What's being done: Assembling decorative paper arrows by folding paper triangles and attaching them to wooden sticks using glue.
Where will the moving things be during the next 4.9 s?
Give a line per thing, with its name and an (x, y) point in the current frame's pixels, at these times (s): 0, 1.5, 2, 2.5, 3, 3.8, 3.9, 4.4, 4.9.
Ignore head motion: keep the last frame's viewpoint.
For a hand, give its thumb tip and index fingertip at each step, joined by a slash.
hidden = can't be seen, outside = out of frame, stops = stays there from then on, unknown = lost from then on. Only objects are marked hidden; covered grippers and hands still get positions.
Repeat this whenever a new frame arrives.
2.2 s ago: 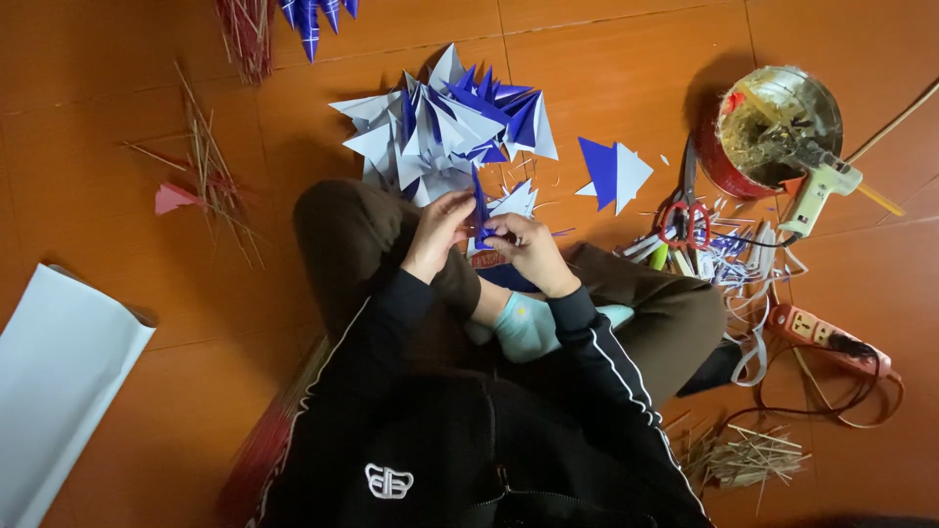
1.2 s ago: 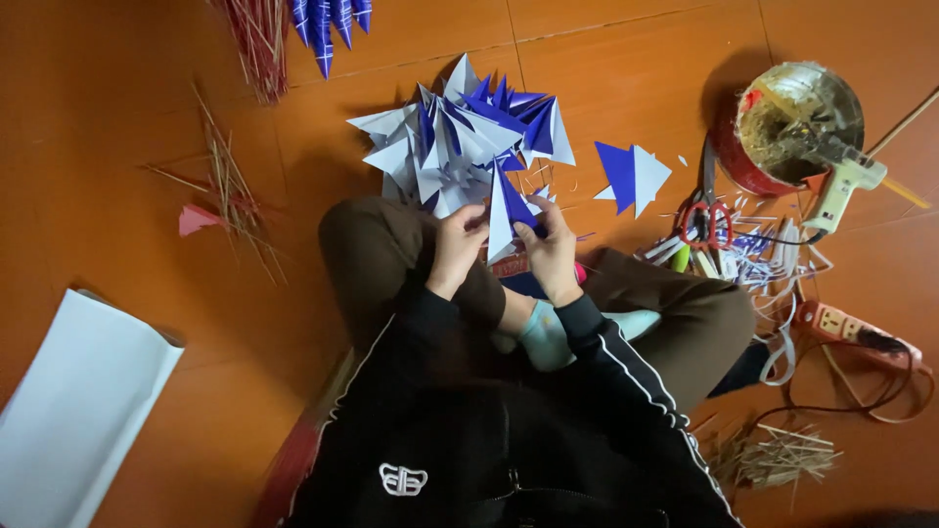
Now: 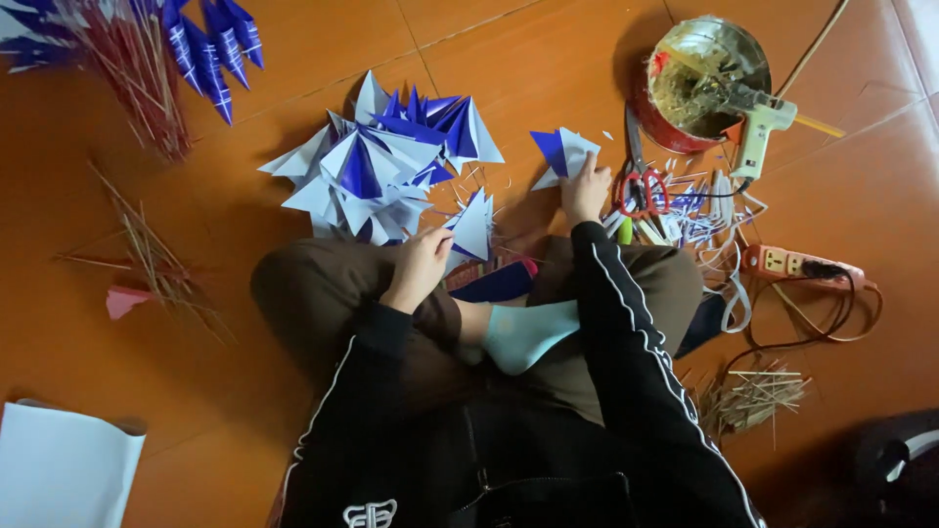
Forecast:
small bunch of blue and white paper triangles: (565, 154) (433, 234) (428, 237) (431, 234) (428, 234) (422, 227) (421, 226) (409, 226) (415, 269)
left hand: (450, 241)/(454, 238) (427, 221)/(426, 204) (430, 204)/(433, 198) (424, 207)/(427, 191) (416, 215)/(425, 193) (393, 219)/(409, 228) (415, 235)/(414, 231) (410, 238)/(406, 253) (388, 257)/(404, 249)
right hand: (560, 177)/(590, 153) (456, 246)/(466, 243) (441, 248)/(471, 247) (442, 245)/(473, 249) (441, 245)/(472, 248) (456, 221)/(462, 217) (455, 219)/(463, 217) (457, 214)/(460, 209) (464, 227)/(461, 226)

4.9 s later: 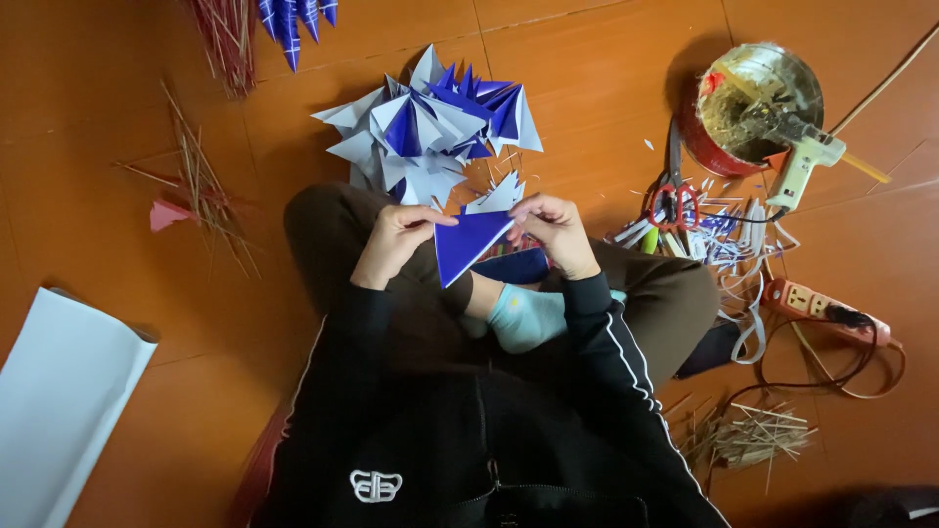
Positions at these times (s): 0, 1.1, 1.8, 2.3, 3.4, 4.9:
small bunch of blue and white paper triangles: (467, 242) (462, 259) (469, 255) (471, 259) (526, 222) (477, 246)
left hand: (435, 228)/(453, 223) (471, 233)/(474, 234) (476, 223)/(476, 222) (485, 224)/(484, 223) (483, 231)/(481, 226) (487, 238)/(485, 249)
right hand: (515, 214)/(512, 213) (501, 226)/(496, 228) (484, 214)/(489, 218) (488, 211)/(486, 218) (546, 190)/(554, 210) (492, 227)/(492, 226)

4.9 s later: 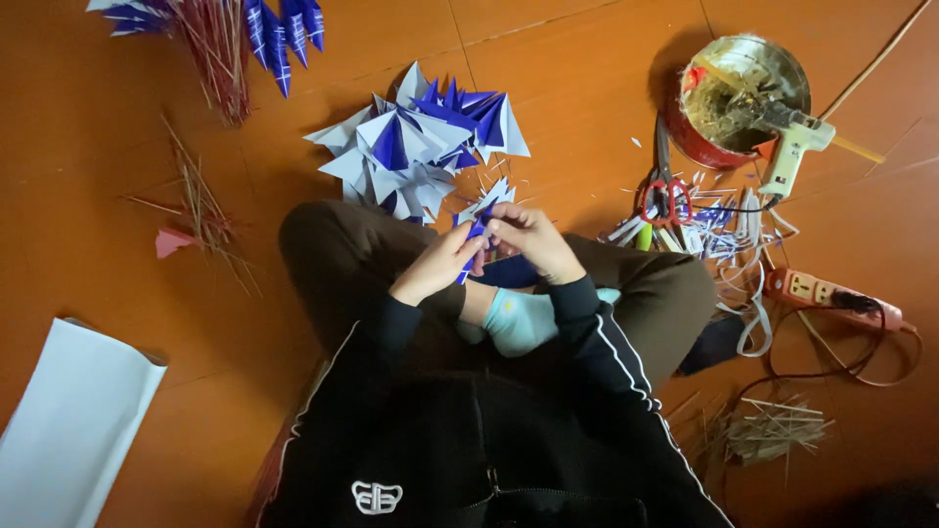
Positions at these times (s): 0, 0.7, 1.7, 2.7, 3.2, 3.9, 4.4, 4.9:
small bunch of blue and white paper triangles: (472, 242) (479, 230) (481, 248) (497, 184) (503, 192) (515, 189) (499, 123) (508, 124)
left hand: (483, 234)/(481, 245) (482, 229)/(483, 252) (486, 223)/(483, 216) (492, 187)/(487, 173) (504, 186)/(496, 173) (497, 199)/(499, 184) (472, 140)/(464, 119) (484, 230)/(478, 215)
right hand: (487, 222)/(487, 222) (490, 199)/(487, 211) (488, 209)/(491, 219) (497, 220)/(509, 190) (513, 221)/(515, 190) (532, 202)/(544, 179) (537, 149)/(536, 122) (512, 240)/(534, 233)

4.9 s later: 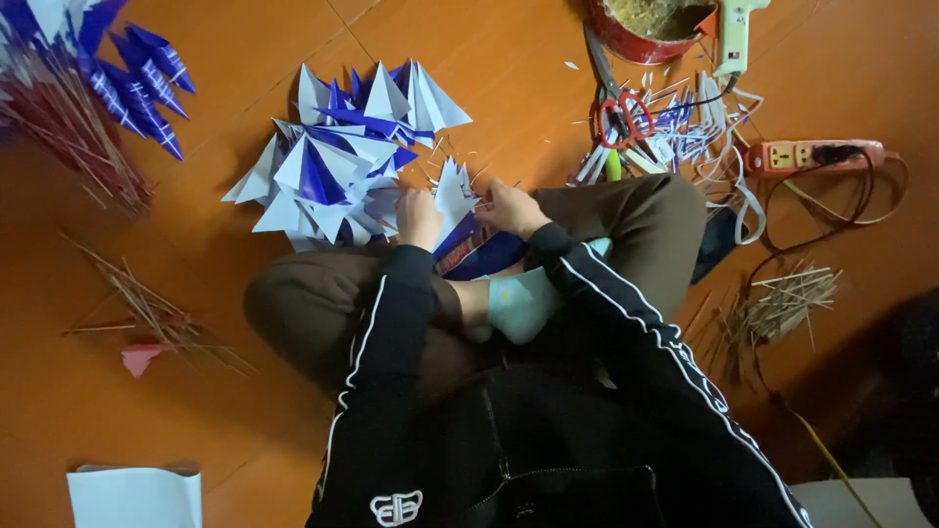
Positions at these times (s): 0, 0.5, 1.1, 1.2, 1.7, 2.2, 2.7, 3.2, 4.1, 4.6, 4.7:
thick stack of white and blue paper triangles: (453, 202) (453, 202) (468, 197) (474, 198) (523, 243) (545, 272) (552, 276) (512, 303) (394, 350) (412, 318) (408, 316)
left hand: (442, 215)/(430, 202) (443, 218)/(424, 194) (454, 225)/(445, 205) (462, 224)/(453, 204) (482, 214)/(470, 192) (493, 218)/(479, 191) (498, 215)/(480, 189) (476, 226)/(461, 212) (463, 251)/(458, 232) (480, 252)/(463, 240) (471, 246)/(461, 243)
right hand: (471, 216)/(491, 200) (474, 206)/(482, 199) (473, 209)/(472, 190) (479, 206)/(474, 193) (491, 186)/(498, 169) (568, 172)/(586, 144) (593, 142)/(595, 140) (478, 239)/(491, 239) (445, 277)/(462, 257) (459, 273)/(468, 252) (456, 276)/(464, 254)

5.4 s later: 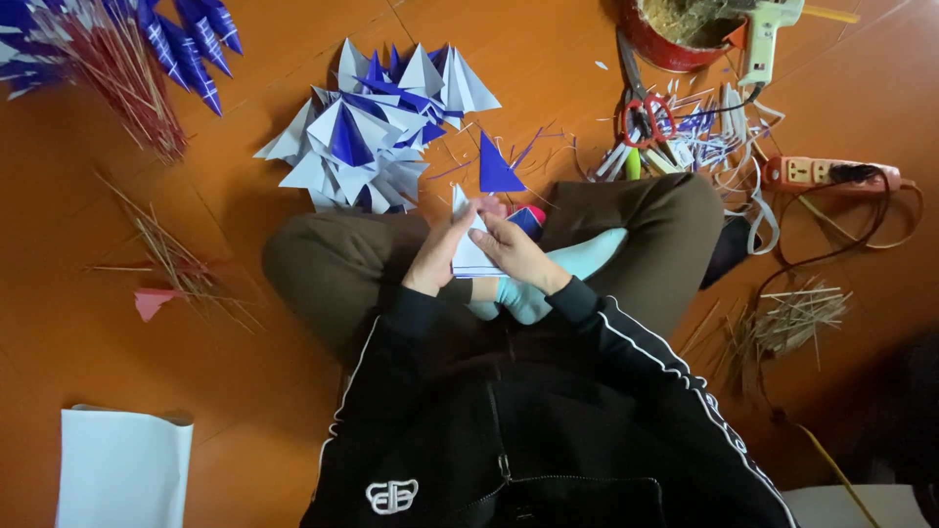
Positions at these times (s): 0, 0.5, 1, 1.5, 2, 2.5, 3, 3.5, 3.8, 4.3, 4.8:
thick stack of white and blue paper triangles: (472, 243) (456, 228) (414, 207) (429, 217) (429, 224) (476, 200) (488, 194) (492, 204) (507, 231) (505, 240) (505, 197)
single blue paper triangle: (496, 169) (496, 169) (497, 172) (565, 130) (443, 162) (588, 113) (503, 201) (502, 211) (519, 237) (517, 246) (520, 199)
left hand: (477, 200)/(490, 199) (432, 188)/(451, 185) (391, 169)/(404, 168) (412, 174)/(423, 175) (420, 183)/(431, 185) (471, 153)/(485, 155) (489, 157)/(508, 153) (506, 168)/(506, 181) (517, 209)/(525, 208) (525, 211)/(522, 219) (505, 173)/(518, 168)
right hand: (468, 233)/(475, 241) (463, 264)/(473, 213) (513, 182)/(518, 180) (580, 141)/(575, 142) (445, 155)/(443, 156) (597, 112)/(594, 130) (514, 198)/(515, 182) (523, 194)/(529, 190) (510, 191)/(516, 182) (520, 203)/(514, 201) (550, 166)/(546, 163)

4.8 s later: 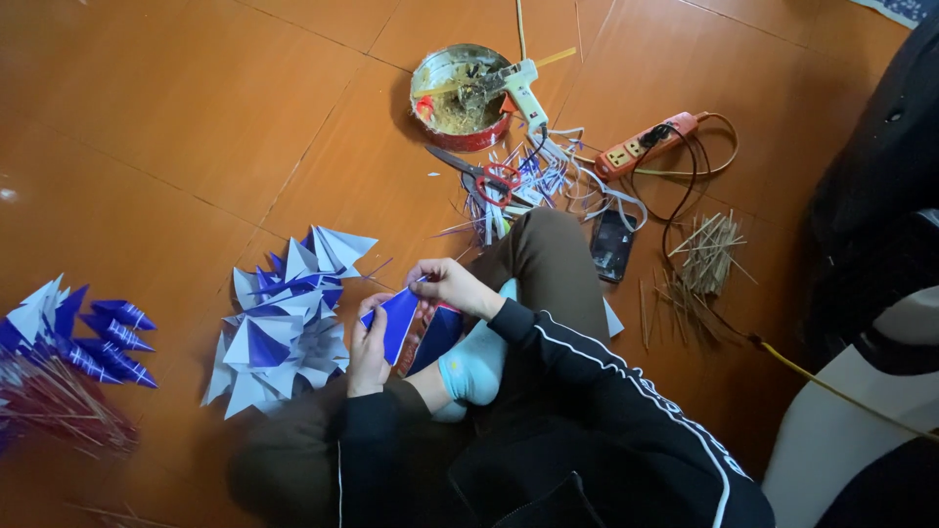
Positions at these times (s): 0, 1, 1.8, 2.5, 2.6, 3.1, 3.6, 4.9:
left hand: (382, 306)/(392, 296) (395, 310)/(398, 297) (366, 306)/(388, 297) (342, 317)/(386, 294) (343, 316)/(386, 294) (390, 308)/(388, 300) (369, 318)/(383, 310) (394, 319)/(408, 317)
right hand: (410, 281)/(407, 281) (419, 275)/(416, 273) (400, 304)/(397, 300) (391, 335)/(399, 317) (389, 335)/(398, 318) (398, 327)/(396, 316) (423, 265)/(419, 261) (428, 377)/(436, 370)

